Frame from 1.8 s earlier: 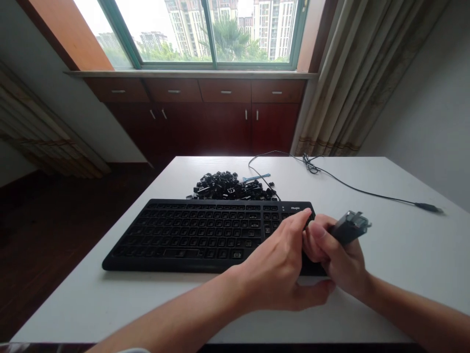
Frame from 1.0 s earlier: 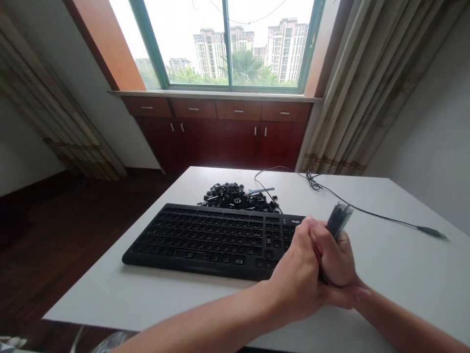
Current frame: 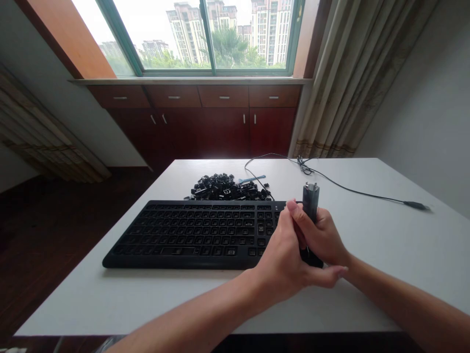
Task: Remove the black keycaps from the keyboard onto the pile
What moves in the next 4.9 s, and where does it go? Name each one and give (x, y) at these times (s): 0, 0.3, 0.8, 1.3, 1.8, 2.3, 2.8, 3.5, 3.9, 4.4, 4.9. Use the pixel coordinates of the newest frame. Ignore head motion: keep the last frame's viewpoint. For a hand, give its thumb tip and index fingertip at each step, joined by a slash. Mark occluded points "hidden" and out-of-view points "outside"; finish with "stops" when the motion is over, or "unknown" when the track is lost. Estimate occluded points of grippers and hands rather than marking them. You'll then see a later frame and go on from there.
dark grey keycap puller: (310, 206) (313, 214) (330, 220) (340, 225) (328, 217) (338, 214) (329, 203) (341, 220) (357, 217) (330, 196) (329, 207)
left hand: (344, 276)/(300, 203) (347, 277)/(309, 206) (355, 293)/(327, 220) (346, 277)/(332, 223) (353, 301)/(322, 218) (337, 272)/(306, 211) (331, 271)/(296, 203) (326, 257)/(313, 210) (331, 266)/(305, 208) (326, 267)/(303, 204) (325, 281)/(309, 205)
right hand: (290, 207)/(300, 234) (292, 215)/(304, 238) (300, 217)/(321, 246) (304, 216)/(323, 248) (296, 217)/(318, 241) (305, 211)/(323, 237) (301, 204)/(324, 233) (306, 211)/(325, 243) (315, 203)/(330, 241) (306, 194)/(324, 225) (302, 204)/(319, 232)

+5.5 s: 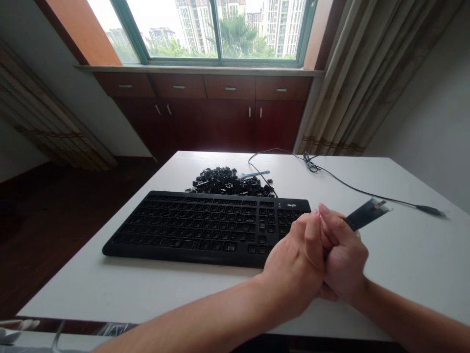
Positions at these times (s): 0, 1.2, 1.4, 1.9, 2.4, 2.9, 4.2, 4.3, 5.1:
dark grey keycap puller: (358, 219) (332, 196) (335, 199) (333, 209) (333, 218) (331, 208) (363, 224) (365, 223) (397, 221)
left hand: (331, 283)/(319, 209) (312, 262)/(305, 248) (310, 256)/(306, 254) (309, 255)/(308, 255) (310, 277)/(292, 231) (327, 270)/(300, 197) (333, 272)/(319, 220) (334, 272)/(319, 221) (341, 273)/(325, 234)
right hand: (320, 207)/(335, 244) (304, 197)/(330, 225) (304, 199)/(326, 228) (303, 207)/(317, 239) (302, 213)/(319, 247) (313, 202)/(317, 239) (323, 206)/(343, 249) (324, 205)/(344, 248) (337, 197)/(357, 241)

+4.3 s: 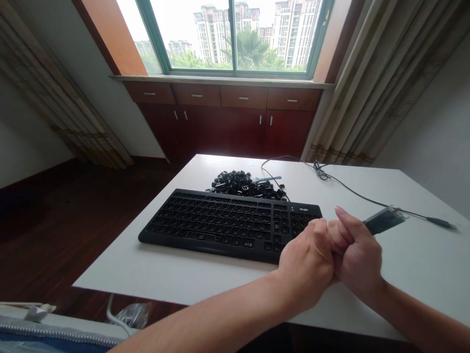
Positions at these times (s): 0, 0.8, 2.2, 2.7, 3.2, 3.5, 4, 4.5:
dark grey keycap puller: (375, 225) (403, 221) (371, 195) (367, 192) (351, 192) (346, 191) (347, 190) (338, 183)
left hand: (344, 271)/(331, 223) (351, 273)/(337, 235) (247, 180)/(242, 178) (286, 210)/(285, 204) (311, 256)/(310, 245) (311, 255)/(309, 246) (311, 255)/(308, 247) (308, 251)/(309, 247)
right hand: (337, 208)/(354, 247) (350, 200)/(367, 239) (343, 189)/(360, 215) (337, 187)/(353, 211) (334, 190)/(342, 207) (340, 192)/(338, 194) (333, 189)/(337, 189) (329, 176)/(332, 192)

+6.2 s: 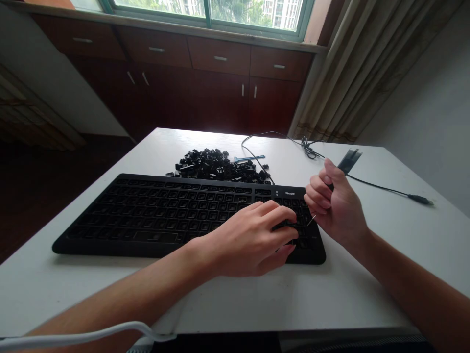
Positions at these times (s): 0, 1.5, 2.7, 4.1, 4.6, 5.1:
dark grey keycap puller: (341, 172) (330, 171) (325, 170) (312, 183) (298, 185) (301, 180)
left hand: (293, 248)/(298, 238) (293, 247)/(297, 237) (293, 248)/(296, 239) (292, 249)/(291, 247) (296, 261)/(289, 263) (296, 272)/(286, 270)
right hand: (325, 158)/(328, 184) (315, 165)/(318, 195) (310, 166)/(316, 196) (298, 186)/(308, 213) (286, 188)/(298, 215) (287, 180)/(299, 208)

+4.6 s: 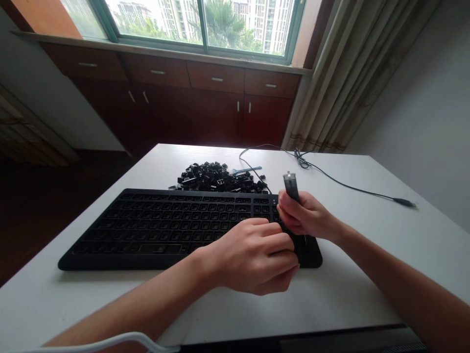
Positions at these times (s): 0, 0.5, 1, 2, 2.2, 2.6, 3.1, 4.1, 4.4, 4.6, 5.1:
dark grey keycap puller: (292, 193) (295, 189) (308, 187) (325, 210) (325, 204) (351, 213) (367, 192) (297, 156) (291, 169) (297, 174) (304, 183)
left hand: (295, 264)/(289, 266) (296, 275)/(287, 274) (294, 275)/(289, 273) (343, 278)/(323, 208) (348, 267)/(321, 208) (356, 278)/(332, 211) (340, 268)/(314, 225) (204, 179)/(211, 177) (197, 179)/(204, 174) (182, 174)/(187, 171) (160, 166)/(142, 172)
right hand: (282, 197)/(295, 221) (283, 190)/(295, 214) (295, 189)/(304, 211) (305, 206)/(309, 230) (300, 199)/(306, 221) (323, 198)/(323, 231) (344, 175)/(340, 210) (288, 162)/(284, 165) (282, 176)/(287, 172) (289, 180)/(294, 170) (295, 186)/(304, 184)

